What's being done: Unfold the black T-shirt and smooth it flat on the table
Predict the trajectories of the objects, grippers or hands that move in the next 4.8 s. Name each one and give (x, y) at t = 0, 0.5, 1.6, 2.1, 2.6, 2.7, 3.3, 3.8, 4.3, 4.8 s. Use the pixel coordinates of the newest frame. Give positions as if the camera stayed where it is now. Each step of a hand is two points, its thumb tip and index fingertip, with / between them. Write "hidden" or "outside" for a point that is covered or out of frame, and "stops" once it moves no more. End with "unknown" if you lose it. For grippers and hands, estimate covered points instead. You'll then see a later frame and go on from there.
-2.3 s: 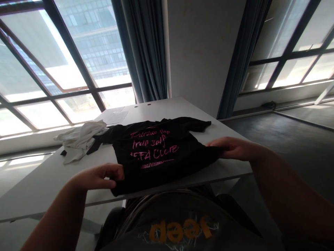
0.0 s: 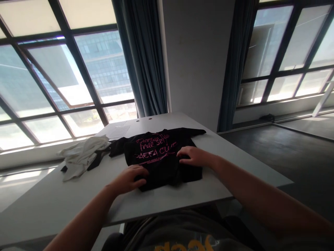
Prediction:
black T-shirt with pink lettering: (159, 155) (157, 157) (160, 165) (161, 164) (161, 165) (163, 167) (163, 169) (164, 171) (162, 168) (162, 163)
left hand: (147, 181)/(149, 176) (127, 190)/(127, 191) (127, 185)/(130, 183) (144, 138)/(142, 136) (148, 135)/(146, 134) (147, 135)/(145, 132) (145, 129)/(145, 127) (148, 135)/(146, 133) (147, 139)/(145, 137) (146, 151)/(148, 145)
right hand: (180, 161)/(176, 157) (205, 172)/(198, 163) (210, 163)/(207, 164) (171, 136)/(172, 133) (171, 129)/(172, 131) (172, 131)/(171, 130) (168, 128)/(168, 127) (182, 130)/(182, 128) (194, 131)/(197, 132) (190, 137)/(189, 135)

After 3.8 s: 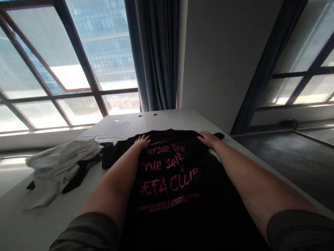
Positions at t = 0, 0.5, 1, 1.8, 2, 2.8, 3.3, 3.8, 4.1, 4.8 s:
left hand: (151, 140)/(149, 136) (151, 147)/(148, 143) (148, 169)/(151, 159) (145, 171)/(145, 160) (145, 171)/(145, 161) (145, 171)/(145, 161) (145, 171)/(145, 161) (145, 171)/(145, 161) (143, 170)/(142, 161) (130, 166)/(128, 158)
right hand: (198, 137)/(197, 134) (215, 143)/(219, 144) (212, 153)/(210, 149) (208, 167)/(202, 160) (208, 167)/(202, 160) (209, 169)/(203, 162) stops

